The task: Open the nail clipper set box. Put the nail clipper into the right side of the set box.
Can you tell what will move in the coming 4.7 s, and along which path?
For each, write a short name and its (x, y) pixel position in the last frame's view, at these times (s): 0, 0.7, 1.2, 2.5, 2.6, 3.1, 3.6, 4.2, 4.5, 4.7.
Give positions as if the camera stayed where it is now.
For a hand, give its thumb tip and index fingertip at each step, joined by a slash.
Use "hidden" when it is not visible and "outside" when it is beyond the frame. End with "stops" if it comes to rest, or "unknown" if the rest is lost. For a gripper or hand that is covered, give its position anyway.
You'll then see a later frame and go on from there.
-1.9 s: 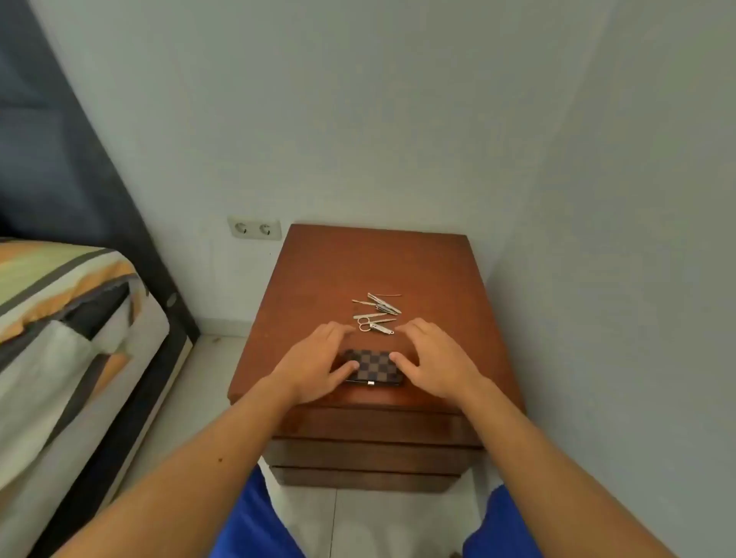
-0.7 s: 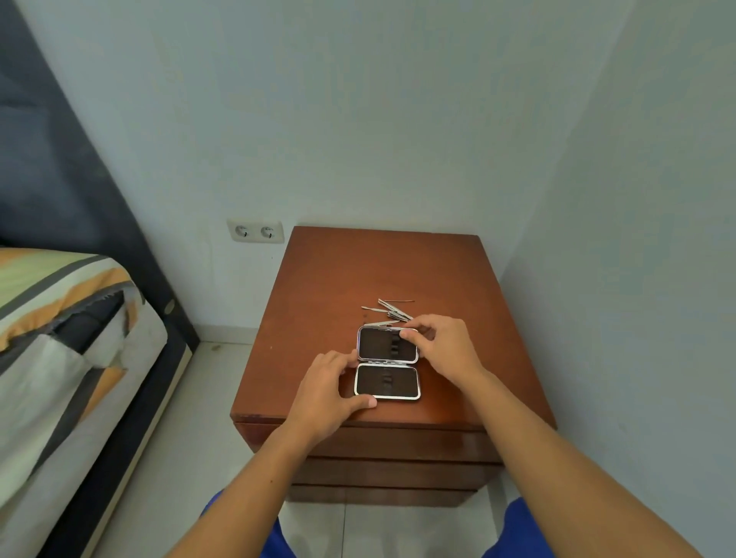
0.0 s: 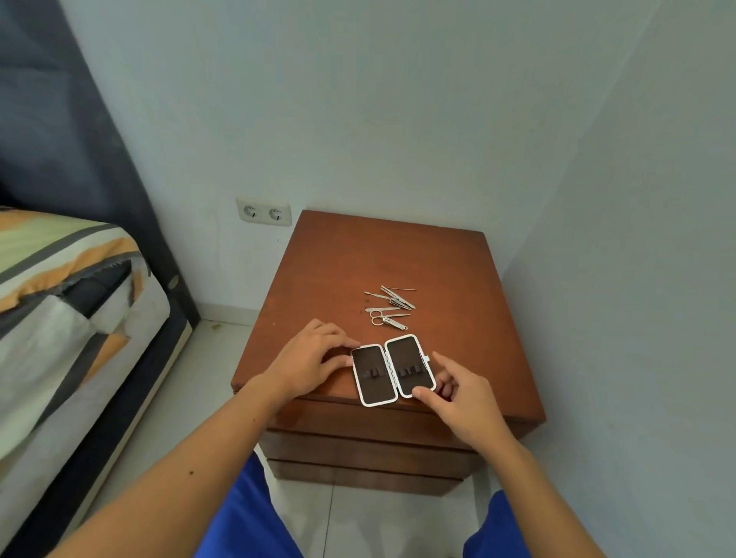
small silver manicure scissors: (384, 316) (384, 316) (384, 316) (388, 319) (386, 319) (388, 322) (386, 321) (383, 324) (375, 327) (367, 327)
right hand: (415, 389)/(426, 351) (402, 397)/(417, 365) (390, 320)/(391, 314) (397, 330)/(392, 323) (397, 328)/(390, 321) (406, 330)/(391, 325) (407, 332)/(400, 330) (400, 329)/(392, 328) (396, 329)/(381, 332) (400, 326)/(379, 331)

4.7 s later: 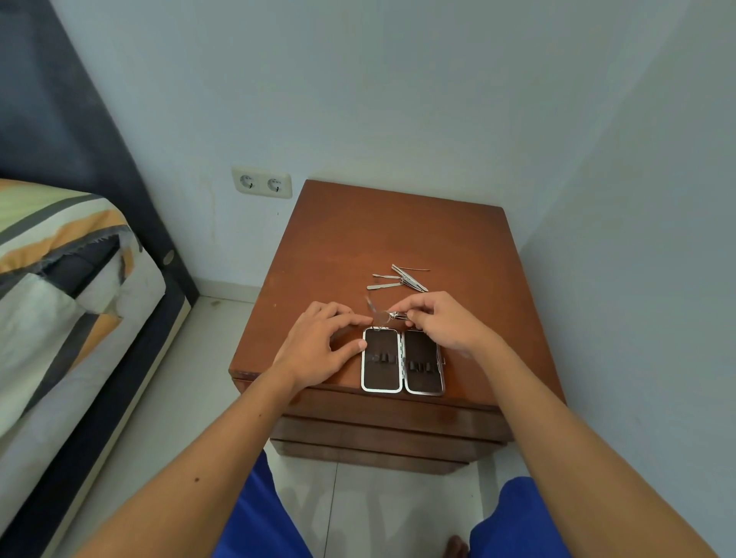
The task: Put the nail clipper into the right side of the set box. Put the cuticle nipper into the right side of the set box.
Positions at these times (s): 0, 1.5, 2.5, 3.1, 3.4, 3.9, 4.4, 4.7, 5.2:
small silver nail clipper: (399, 315) (415, 318) (410, 347) (411, 342) (411, 343) (410, 351) (412, 368) stops
right hand: (412, 312)/(390, 317) (413, 326)/(408, 314) (407, 349)/(404, 332) (404, 349)/(405, 329) (401, 349)/(412, 329) (404, 358)/(407, 336) (409, 387)/(408, 350) (411, 344)/(414, 321) (405, 282)/(404, 281)

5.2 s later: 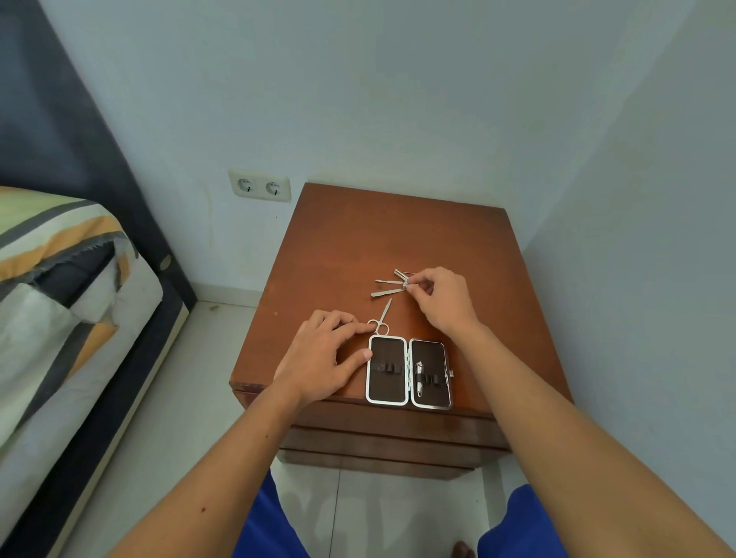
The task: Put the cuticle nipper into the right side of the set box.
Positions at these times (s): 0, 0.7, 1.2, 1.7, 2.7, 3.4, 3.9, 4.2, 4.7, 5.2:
silver clipper-style cuticle nipper: (412, 286) (434, 321) (439, 362) (437, 376) (437, 383) stops
small silver manicure scissors: (383, 318) (383, 318) (383, 318) (383, 318) (383, 318) (384, 317) (398, 319) (407, 319) (425, 316) (442, 310)
right hand: (409, 286)/(408, 285) (433, 319)/(432, 308) (436, 361)/(437, 348) (437, 368)/(437, 357) (400, 313)/(398, 310) (379, 306)/(405, 306) (398, 310)/(398, 320) (403, 310)/(406, 316) (419, 309)/(423, 300) (437, 298)/(430, 299)

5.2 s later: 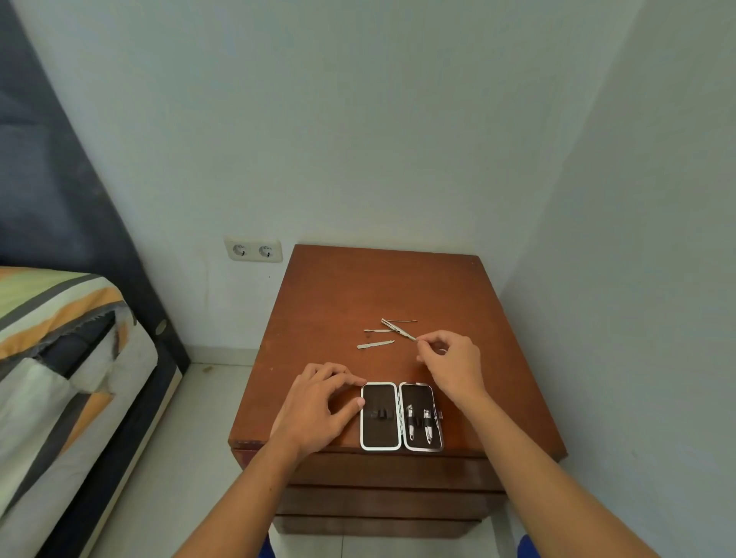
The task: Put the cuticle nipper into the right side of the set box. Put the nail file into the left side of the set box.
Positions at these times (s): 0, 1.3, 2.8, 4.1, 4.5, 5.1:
small silver manicure scissors: (425, 353) (423, 375) (427, 354) (419, 410) (419, 414) (417, 417)
right hand: (420, 343)/(414, 343) (424, 377)/(423, 353) (420, 347)/(426, 336) (409, 398)/(412, 386) (415, 435)/(413, 395) (403, 366)/(402, 360)

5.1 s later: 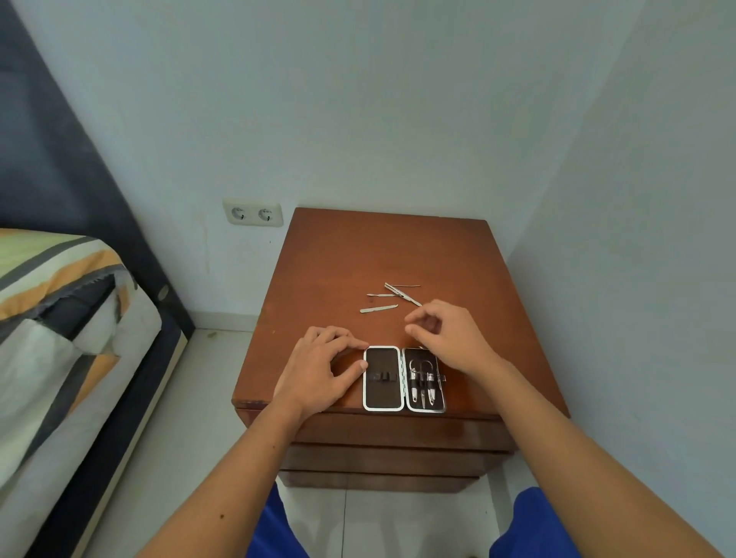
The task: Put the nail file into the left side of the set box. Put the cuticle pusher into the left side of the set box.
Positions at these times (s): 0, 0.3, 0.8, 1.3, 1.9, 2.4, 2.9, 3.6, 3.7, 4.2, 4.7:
slim silver nail file: (404, 295) (395, 290) (410, 282) (389, 339) (384, 372) (385, 380) stops
silver cuticle pusher: (384, 295) (384, 295) (384, 295) (384, 295) (384, 295) (384, 295) (386, 295) (396, 289) (400, 291) (388, 318) (380, 344)
left hand: (365, 358)/(367, 344) (364, 358)/(365, 343) (366, 358)/(368, 344) (366, 359)/(367, 344) (365, 359)/(366, 344) (366, 359)/(368, 344) (365, 358)/(366, 344) (366, 358)/(367, 344) (366, 358)/(368, 345) (371, 376)/(369, 344) (377, 408)/(367, 343)
right hand: (407, 331)/(407, 325) (398, 287)/(395, 286) (412, 283)/(412, 282) (388, 331)/(390, 315) (382, 373)/(381, 345) (383, 405)/(381, 354) (403, 296)/(399, 296) (412, 299)/(402, 287) (412, 300)/(398, 287) (401, 318)/(391, 323) (394, 329)/(382, 329)

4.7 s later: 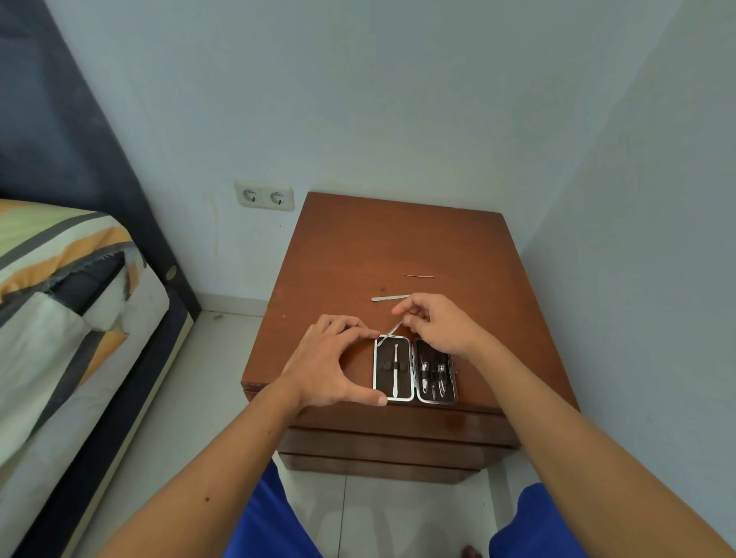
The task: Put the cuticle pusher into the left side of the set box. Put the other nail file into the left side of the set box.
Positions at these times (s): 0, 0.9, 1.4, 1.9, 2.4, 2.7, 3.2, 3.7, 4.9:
silver cuticle pusher: (391, 333) (393, 326) (386, 339) (382, 353) (382, 356) (382, 363) stops
right hand: (406, 319)/(394, 318) (403, 310)/(394, 306) (390, 319)/(390, 314) (386, 336)/(383, 329) (382, 364)/(382, 328) (382, 369)/(383, 340) (380, 380)/(379, 346) (384, 349)/(386, 329) (391, 294)/(390, 299)

